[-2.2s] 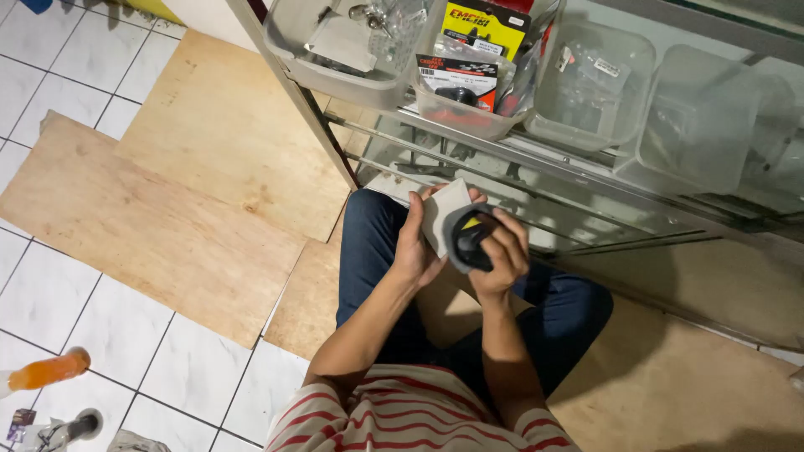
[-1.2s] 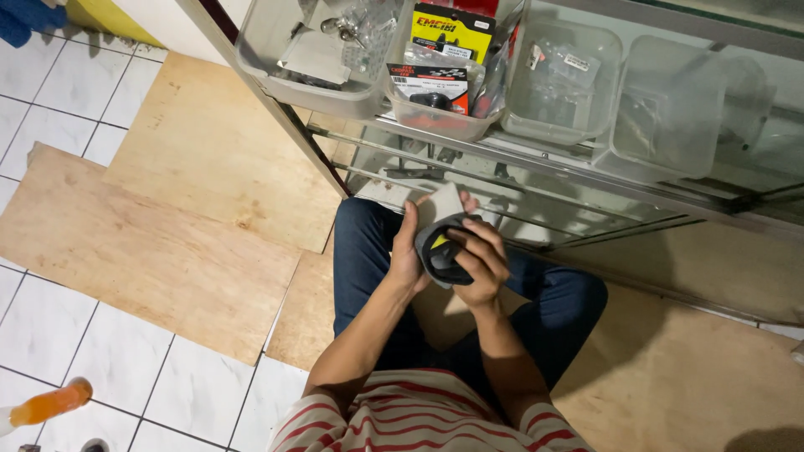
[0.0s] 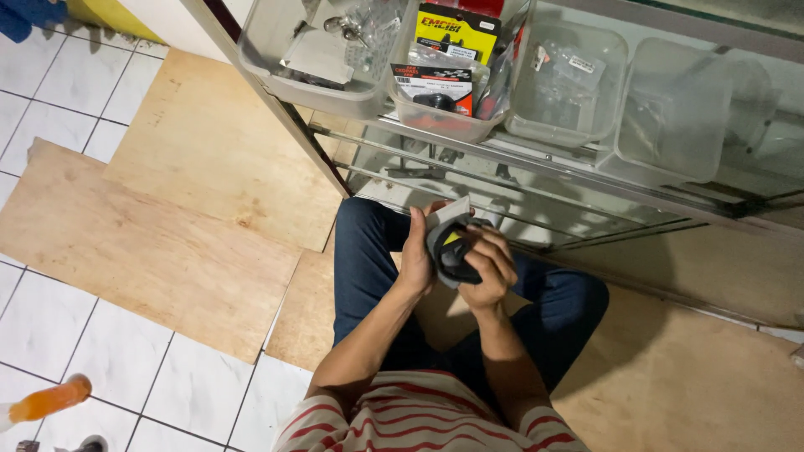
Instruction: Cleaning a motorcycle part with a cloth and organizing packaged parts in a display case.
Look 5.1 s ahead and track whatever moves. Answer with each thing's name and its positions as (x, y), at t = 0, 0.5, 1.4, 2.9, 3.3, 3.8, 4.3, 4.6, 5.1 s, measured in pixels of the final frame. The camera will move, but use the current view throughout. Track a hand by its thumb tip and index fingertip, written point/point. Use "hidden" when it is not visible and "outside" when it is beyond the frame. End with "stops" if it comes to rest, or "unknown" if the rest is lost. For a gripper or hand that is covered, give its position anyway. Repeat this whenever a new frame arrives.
gray and black cloth with yellow mark: (452, 251) (463, 252) (481, 237) (491, 259) (439, 266) (461, 249) (471, 243) (453, 296) (449, 292)
packaged part on white-backed orange card: (448, 213) (449, 219) (446, 239) (440, 224) (429, 212) (442, 212) (445, 216) (453, 223) (454, 226)
left hand: (409, 208)/(455, 204) (421, 210)/(460, 208) (426, 212)/(464, 213) (399, 212)/(448, 188) (396, 212)/(436, 180) (406, 208)/(454, 183) (413, 213)/(455, 183) (409, 208)/(459, 186) (413, 211)/(465, 192)
right hand: (462, 248)/(467, 250) (474, 254)/(482, 253) (482, 230)/(493, 234) (492, 268)/(501, 239) (461, 277)/(456, 254) (472, 267)/(475, 242) (478, 266)/(484, 242) (471, 310)/(456, 276) (475, 316)/(462, 275)

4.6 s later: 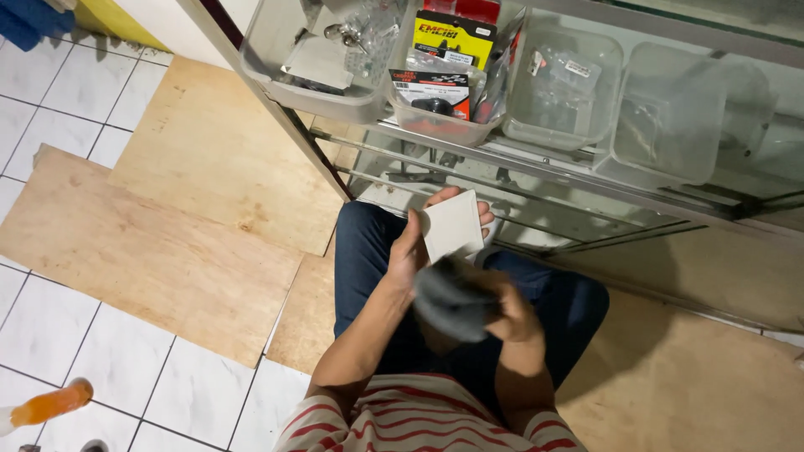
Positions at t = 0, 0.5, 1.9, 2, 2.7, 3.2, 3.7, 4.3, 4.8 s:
gray and black cloth with yellow mark: (452, 299) (448, 295) (484, 259) (465, 271) (457, 291) (450, 289) (450, 281) (446, 286) (453, 280)
left hand: (408, 211)/(457, 189) (412, 214)/(464, 195) (410, 216)/(464, 198) (414, 215)/(466, 197) (411, 218)/(470, 201) (414, 218)/(473, 206) (405, 216)/(468, 200) (407, 215)/(455, 193) (406, 213)/(460, 196)
right hand: (470, 313)/(455, 278) (475, 319)/(462, 278) (488, 279)/(483, 252) (470, 294)/(468, 271) (479, 316)/(470, 279) (469, 314)/(456, 281) (456, 305)/(453, 269) (465, 309)/(451, 279) (459, 303)/(453, 281)

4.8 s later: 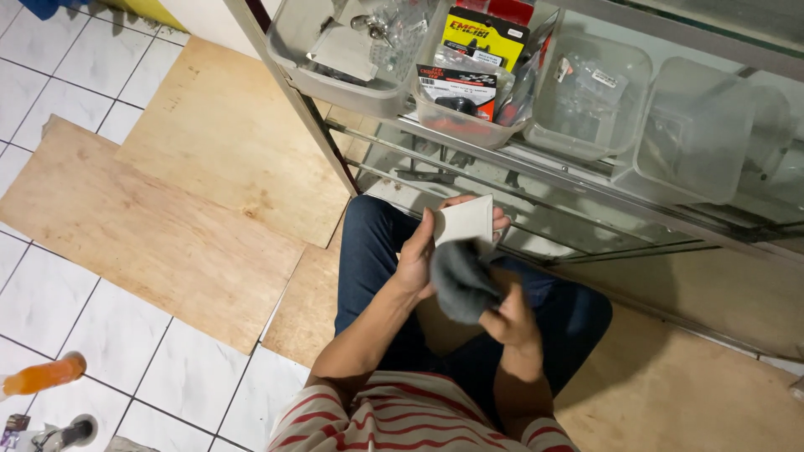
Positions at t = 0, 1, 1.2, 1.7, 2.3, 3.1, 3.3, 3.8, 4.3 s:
gray and black cloth with yellow mark: (464, 280) (488, 270) (456, 294) (454, 290) (452, 293) (496, 275) (472, 276) (482, 269) (496, 266)
packaged part on white-backed orange card: (464, 223) (460, 230) (464, 232) (462, 229) (463, 229) (460, 238) (464, 225) (466, 227) (466, 245)
left hand: (423, 209)/(478, 196) (424, 214)/(478, 202) (422, 212)/(478, 205) (422, 209)/(476, 201) (422, 208)/(475, 202) (422, 217)/(475, 207) (426, 214)/(477, 203) (438, 219)/(484, 210) (453, 233)/(492, 229)
right hand: (468, 304)/(463, 281) (488, 292)/(483, 264) (473, 320)/(464, 281) (466, 315)/(461, 283) (466, 314)/(459, 277) (498, 298)/(494, 264) (472, 301)/(468, 278) (486, 299)/(479, 274) (495, 290)/(500, 257)

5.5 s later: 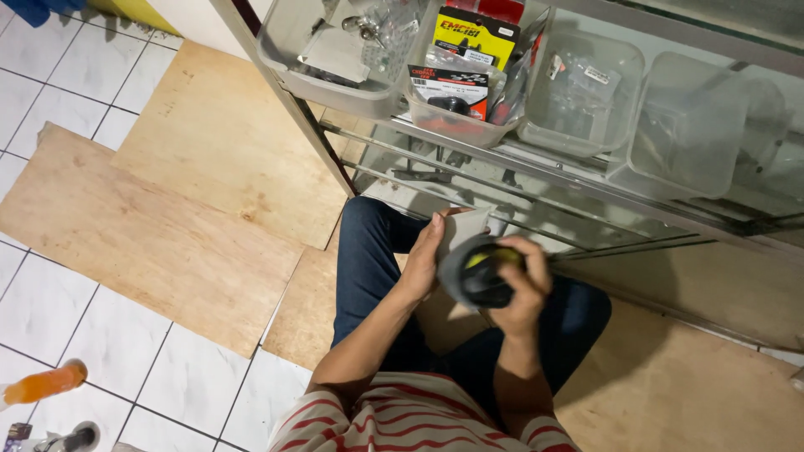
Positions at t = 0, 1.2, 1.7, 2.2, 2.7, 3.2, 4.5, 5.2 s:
gray and black cloth with yellow mark: (479, 272) (475, 260) (469, 262) (496, 255) (497, 223) (487, 205) (517, 198) (493, 189)
packaged part on white-backed orange card: (462, 230) (455, 221) (457, 221) (454, 228) (452, 213) (458, 179) (460, 147) (480, 158)
left hand: (434, 213)/(473, 213) (433, 219)/(462, 203) (418, 211)/(463, 205) (416, 209)/(456, 200) (420, 188)/(459, 185) (429, 167)/(463, 155) (420, 116)/(474, 103) (447, 144)/(497, 137)
right hand: (484, 270)/(493, 263) (476, 256)/(487, 248) (470, 258)/(482, 252) (487, 248)/(509, 236) (485, 237)/(503, 218) (492, 230)/(514, 197) (518, 226)/(537, 189) (499, 217)/(523, 174)

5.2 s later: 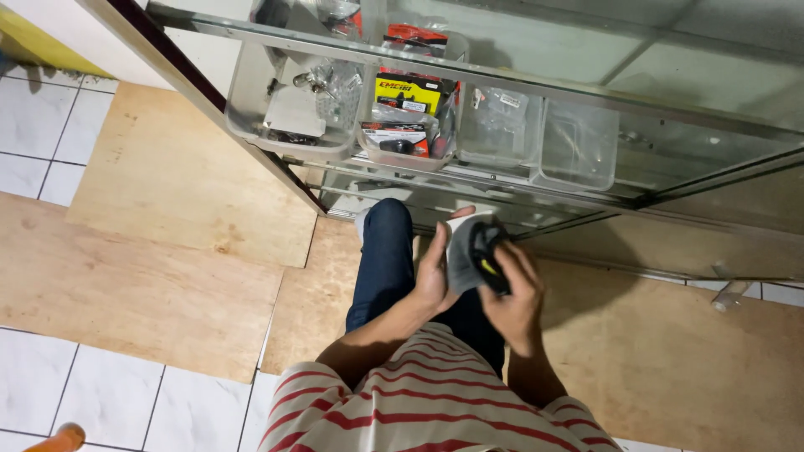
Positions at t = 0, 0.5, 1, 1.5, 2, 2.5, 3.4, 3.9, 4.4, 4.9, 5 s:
gray and black cloth with yellow mark: (477, 256) (484, 255) (482, 256) (496, 251) (460, 287) (519, 242) (514, 261) (504, 273) (495, 279) (498, 275) (472, 286)
packaged part on white-backed orange card: (462, 230) (456, 245) (459, 243) (465, 255) (468, 241) (471, 256) (465, 254) (465, 251) (463, 247) (459, 244) (472, 245)
left hand: (437, 224)/(472, 209) (437, 226)/(473, 214) (443, 231)/(477, 217) (453, 233)/(485, 220) (435, 220)/(478, 211) (469, 244)/(482, 225) (460, 243)/(474, 224) (463, 241)/(476, 223) (460, 237)/(473, 219) (452, 231)/(470, 214) (462, 240)/(482, 225)
right hand: (485, 275)/(498, 245) (491, 272)/(503, 244) (491, 273)/(504, 247) (493, 265)/(511, 241) (476, 297)/(476, 270) (533, 259)/(541, 234) (526, 253)/(526, 248) (512, 258)/(515, 263) (500, 270)/(508, 274) (510, 262)/(512, 270) (471, 280)/(480, 284)

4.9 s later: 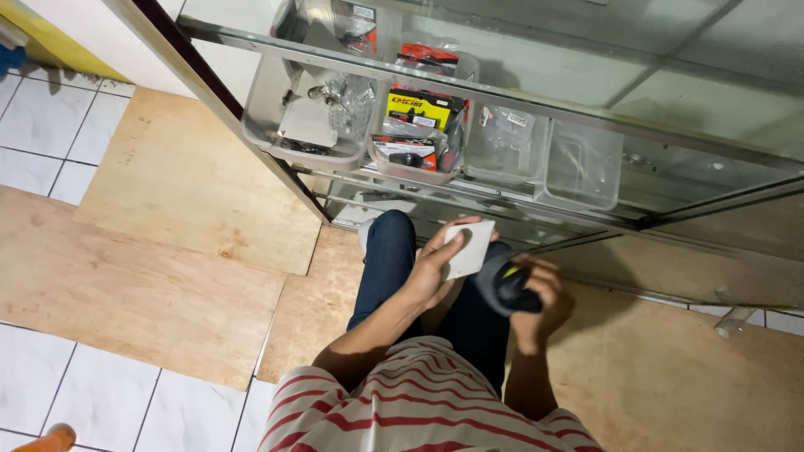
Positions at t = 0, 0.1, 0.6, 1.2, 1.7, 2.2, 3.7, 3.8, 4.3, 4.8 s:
gray and black cloth with yellow mark: (505, 281) (479, 290) (477, 258) (455, 285) (493, 257) (493, 263) (492, 284) (494, 281) (485, 279) (486, 282)
packaged part on white-backed orange card: (467, 249) (481, 250) (462, 238) (465, 237) (468, 258) (465, 264) (496, 232) (509, 223) (598, 130) (606, 120)
left hand: (461, 235)/(479, 219) (471, 244)/(491, 230) (446, 228)/(474, 219) (432, 223)/(474, 217) (463, 240)/(485, 221) (466, 244)/(487, 229) (486, 236)/(487, 209) (499, 235)/(495, 206) (585, 141)/(612, 118) (623, 113)/(609, 101)
right hand: (517, 268)/(520, 276) (479, 284)/(487, 289) (496, 275)/(500, 251) (457, 300)/(467, 271) (495, 268)/(511, 254) (494, 271)/(511, 255) (490, 289)/(488, 283) (494, 291)/(492, 278) (488, 290)/(487, 284) (486, 290)/(490, 278)

